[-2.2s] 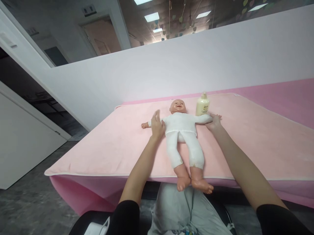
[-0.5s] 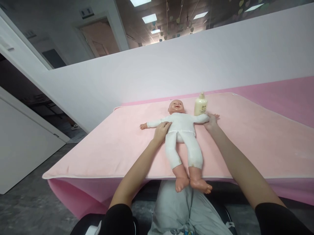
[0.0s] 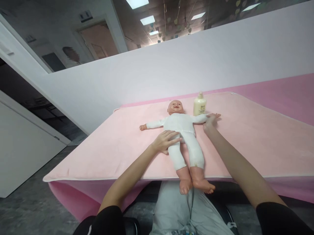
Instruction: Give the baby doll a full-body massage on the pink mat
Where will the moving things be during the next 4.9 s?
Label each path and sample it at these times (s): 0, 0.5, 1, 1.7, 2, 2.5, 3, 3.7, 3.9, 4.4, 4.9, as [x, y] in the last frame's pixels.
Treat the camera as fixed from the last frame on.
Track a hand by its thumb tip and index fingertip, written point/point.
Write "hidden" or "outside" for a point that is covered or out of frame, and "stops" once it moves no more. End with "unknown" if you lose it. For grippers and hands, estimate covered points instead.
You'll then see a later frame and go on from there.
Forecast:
left hand: [175, 152]/[181, 141] [184, 152]/[189, 153] [171, 138]/[173, 138] [170, 140]/[168, 128] [170, 136]/[169, 132] [172, 140]/[167, 129] [180, 159]/[184, 151] [176, 159]/[181, 150] [167, 138]/[167, 129] [156, 121]/[159, 125] unknown

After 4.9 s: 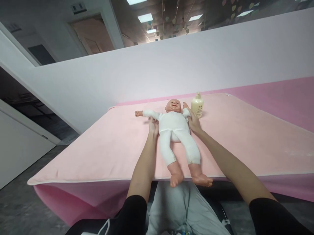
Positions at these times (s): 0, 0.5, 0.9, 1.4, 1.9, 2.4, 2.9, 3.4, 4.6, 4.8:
right hand: [188, 117]/[186, 109] [188, 117]/[185, 111] [187, 117]/[184, 112] [188, 121]/[187, 117] [191, 120]/[193, 121] [187, 118]/[186, 115] [185, 116]/[186, 118] [188, 120]/[186, 116] stops

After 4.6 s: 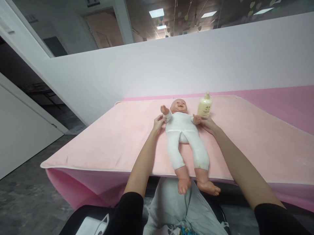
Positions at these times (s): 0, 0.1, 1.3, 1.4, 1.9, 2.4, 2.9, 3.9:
left hand: [167, 117]/[166, 116] [166, 115]/[166, 115] [168, 120]/[168, 116] [168, 121]/[168, 117] [165, 124]/[165, 120] [166, 121]/[167, 117] [167, 116]/[167, 118] [167, 119]/[167, 116]

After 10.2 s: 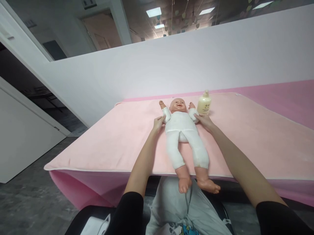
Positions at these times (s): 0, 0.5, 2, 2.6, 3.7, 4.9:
left hand: [167, 115]/[167, 118] [167, 116]/[166, 120] [160, 119]/[159, 119] [160, 125]/[161, 122] stops
right hand: [193, 115]/[192, 116] [192, 115]/[192, 116] [203, 119]/[200, 116] [199, 118]/[199, 117] stops

